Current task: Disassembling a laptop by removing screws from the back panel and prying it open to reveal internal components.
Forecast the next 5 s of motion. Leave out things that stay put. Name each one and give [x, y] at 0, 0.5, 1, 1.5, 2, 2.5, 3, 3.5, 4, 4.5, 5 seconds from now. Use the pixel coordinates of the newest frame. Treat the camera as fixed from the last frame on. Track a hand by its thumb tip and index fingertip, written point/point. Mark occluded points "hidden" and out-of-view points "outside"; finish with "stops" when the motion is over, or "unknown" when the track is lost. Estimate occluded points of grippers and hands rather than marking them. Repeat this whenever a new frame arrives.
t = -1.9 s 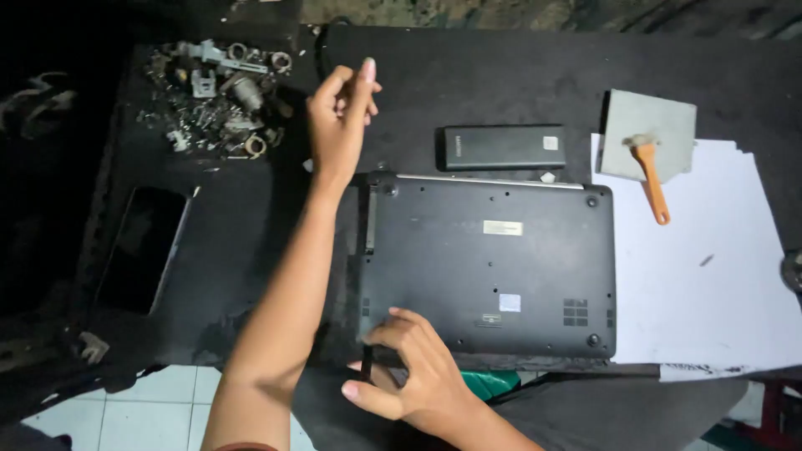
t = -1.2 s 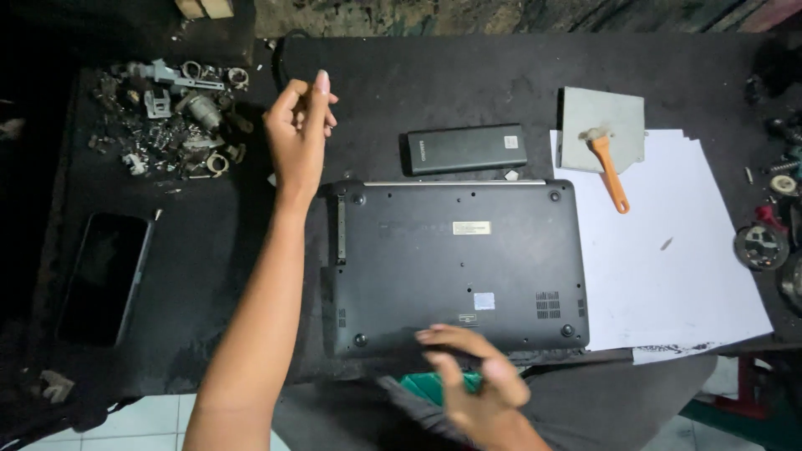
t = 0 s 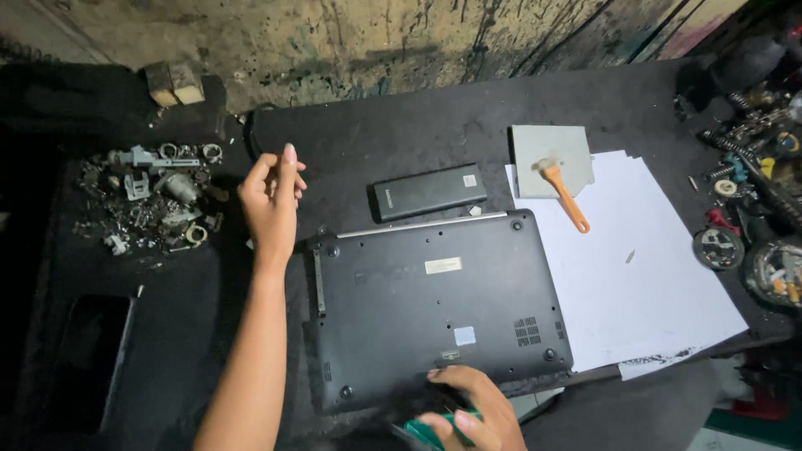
black precision screwdriver: [449, 397] [494, 319] [484, 331] [487, 333] [486, 330] [488, 330] [563, 339] [559, 385] [540, 382] [543, 381] [630, 375]
right hand: [428, 414]/[448, 390] [473, 331]/[532, 307] [467, 340]/[520, 336] [473, 338]/[524, 337] [480, 336]/[523, 327] [479, 333]/[525, 324] [529, 346]/[617, 335] [534, 386]/[595, 381] [532, 382]/[568, 370] [534, 384]/[567, 368] [601, 367]/[689, 380]

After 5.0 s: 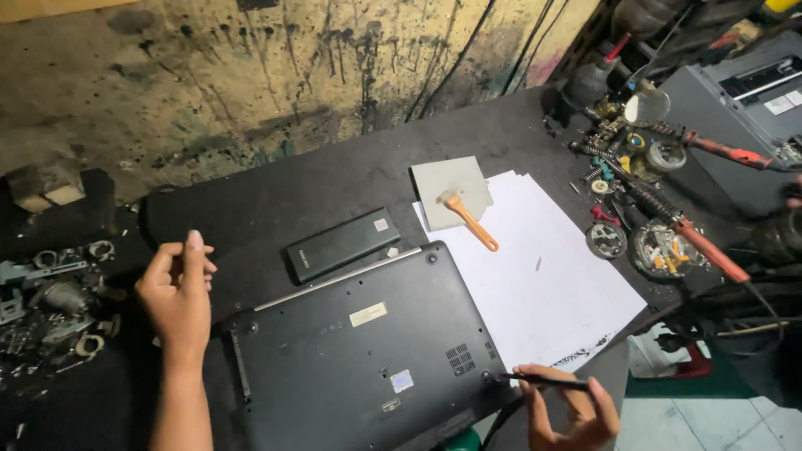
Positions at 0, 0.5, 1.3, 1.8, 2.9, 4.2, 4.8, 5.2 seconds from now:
black precision screwdriver: [549, 381] [532, 378] [550, 337] [512, 322] [508, 324] [482, 299] [485, 314] [485, 314]
right hand: [527, 378]/[593, 374] [514, 389]/[566, 374] [520, 349]/[584, 330] [494, 333]/[541, 317] [497, 337]/[527, 318] [463, 310]/[460, 276] [342, 296]/[348, 278] [339, 293]/[351, 281]

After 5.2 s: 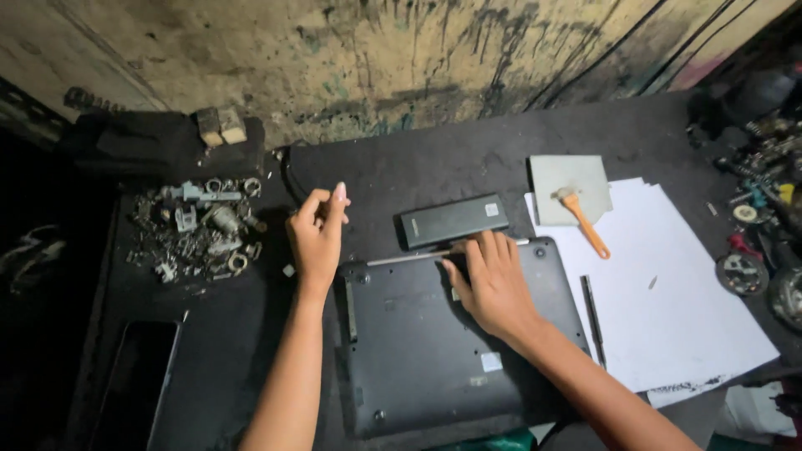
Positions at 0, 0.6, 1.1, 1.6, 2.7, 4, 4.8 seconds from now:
black laptop back panel: [464, 336] [469, 334] [467, 334] [472, 330] [474, 326] [498, 61] [470, 63]
right hand: [445, 265]/[459, 257] [437, 276]/[439, 261] [334, 350]/[352, 337] [333, 340]/[349, 332] [474, 243]/[494, 243] outside/[559, 1] [499, 20]/outside

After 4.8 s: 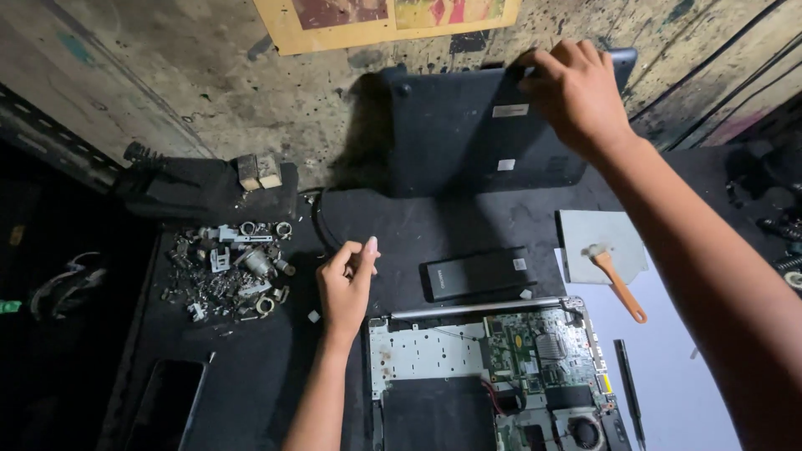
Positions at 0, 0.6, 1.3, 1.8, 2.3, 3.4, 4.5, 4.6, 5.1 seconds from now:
black laptop back panel: [501, 128] [503, 135] [498, 147] stops
flat black laptop battery with red wires: [436, 417] [436, 417] [436, 417] [436, 417] [436, 417] [436, 422] [477, 193] stops
right hand: [529, 83]/[527, 59] [536, 111]/[544, 82] [504, 384]/[511, 379] [507, 385]/[516, 386] [507, 386]/[516, 386] [439, 444]/[449, 372] [487, 186]/[487, 166] [487, 186]/[487, 164] [518, 238]/[518, 220]

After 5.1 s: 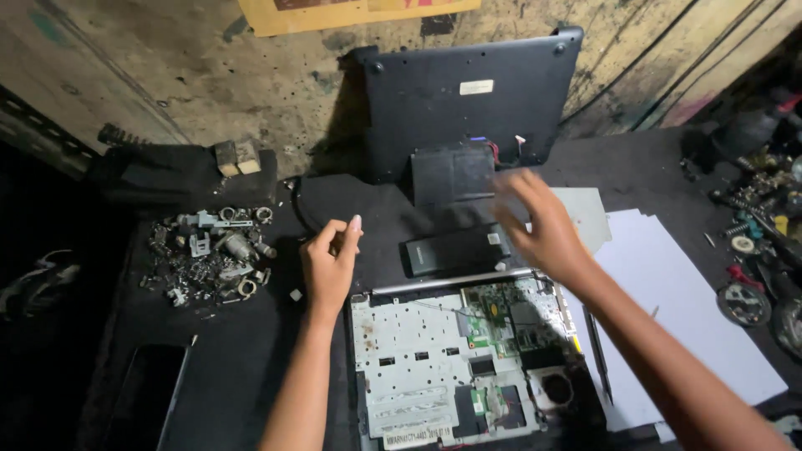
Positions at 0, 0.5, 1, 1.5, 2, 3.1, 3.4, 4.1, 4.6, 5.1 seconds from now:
black precision screwdriver: [598, 352] [596, 342] [617, 354] [521, 417] [473, 428] outside outside [463, 448] [466, 445] [497, 421]
left hand: [357, 220]/[360, 237] [370, 228]/[365, 248] [382, 235]/[373, 256] stops
right hand: [491, 210]/[490, 193] [580, 343]/[604, 347] [611, 375]/[653, 309] [509, 438]/[558, 359] [467, 447]/[504, 408] outside outside outside/[476, 445] outside/[480, 436] [477, 432]/[531, 403]

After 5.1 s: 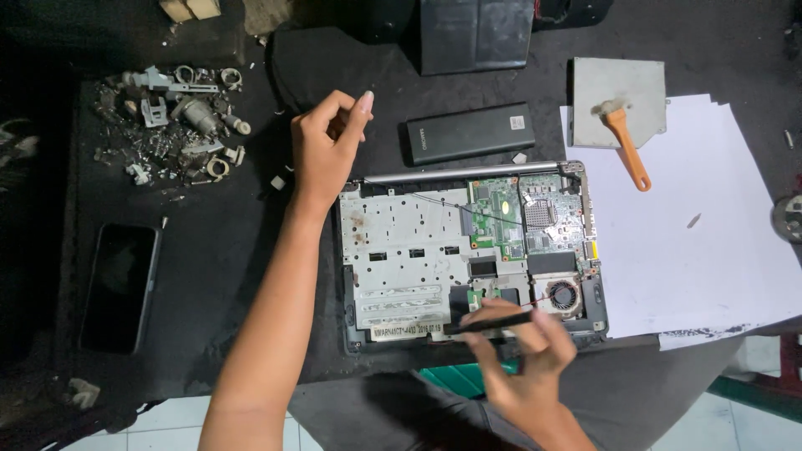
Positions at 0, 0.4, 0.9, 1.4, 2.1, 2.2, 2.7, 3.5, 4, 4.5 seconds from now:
black precision screwdriver: [491, 324] [730, 275] [694, 271] [676, 283] [752, 296] [754, 283] [707, 295] [597, 328] [673, 310] [662, 320]
right hand: [468, 333]/[535, 311] [685, 262]/[704, 259] [665, 261]/[676, 243] [656, 271]/[655, 229] [758, 266]/[697, 286] [707, 290]/[706, 271] [662, 308]/[782, 278] [575, 344]/[650, 317] [628, 310]/[747, 312] [625, 327]/[718, 306]

